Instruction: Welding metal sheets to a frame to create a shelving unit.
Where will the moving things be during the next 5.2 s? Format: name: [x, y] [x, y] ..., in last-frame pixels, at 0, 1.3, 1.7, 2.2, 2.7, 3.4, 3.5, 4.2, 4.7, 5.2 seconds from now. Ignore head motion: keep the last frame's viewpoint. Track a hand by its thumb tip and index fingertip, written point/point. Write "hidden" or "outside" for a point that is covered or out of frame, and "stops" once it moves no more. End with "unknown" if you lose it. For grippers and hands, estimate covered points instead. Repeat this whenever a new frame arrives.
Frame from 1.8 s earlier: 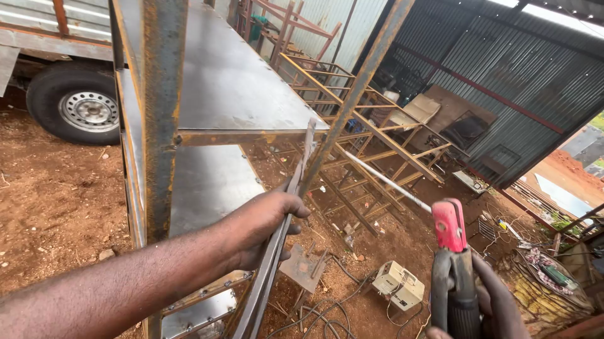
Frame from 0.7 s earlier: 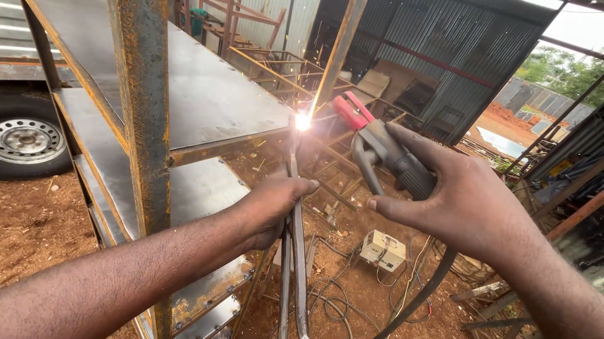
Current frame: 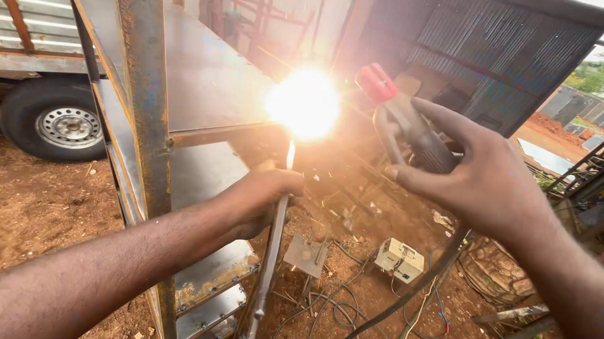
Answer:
long metal tongs: [278, 224] [212, 230] [213, 229] [215, 231] [210, 234] [187, 242] [186, 242] [194, 246] [199, 238] [203, 207]
red and black welding electrode holder: [408, 122] [386, 138] [375, 143] [370, 137] [378, 132] [361, 140] [360, 141] [357, 144] [398, 130] [389, 98]
left hand: [299, 192]/[297, 181] [238, 206]/[238, 199] [238, 212]/[237, 205] [239, 217]/[241, 207] [233, 214]/[230, 210] [213, 227]/[211, 215] [214, 228]/[210, 216] [219, 229]/[217, 221] [223, 231]/[222, 221] [234, 215]/[231, 206]
right hand: [392, 182]/[425, 110] [379, 203]/[402, 119] [363, 208]/[387, 123] [367, 208]/[383, 121] [380, 197]/[393, 109] [357, 208]/[374, 117] [355, 209]/[372, 120] [356, 213]/[371, 127] [394, 193]/[418, 109] [395, 149]/[396, 70]

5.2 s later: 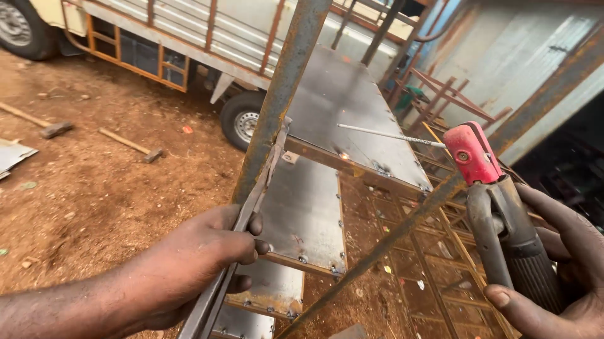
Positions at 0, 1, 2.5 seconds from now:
long metal tongs: [240, 231] [267, 208] [254, 218]
red and black welding electrode holder: [502, 217] [447, 140] [460, 144]
left hand: [258, 253]/[265, 243] [295, 183]/[289, 201] [288, 212]/[267, 214]
right hand: [487, 284]/[528, 186] [457, 192]/[462, 122] [466, 201]/[470, 125]

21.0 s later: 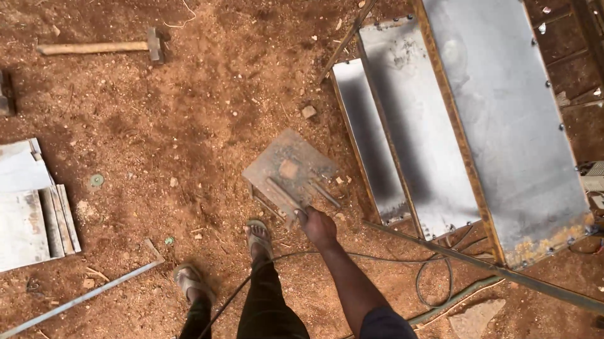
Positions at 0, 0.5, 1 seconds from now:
red and black welding electrode holder: hidden [99, 324] [219, 221]
small square-topped metal stool: [289, 174] [291, 172] [344, 196]
right hand: [298, 212]/[305, 216] [299, 209]/[302, 203] outside/[189, 329]

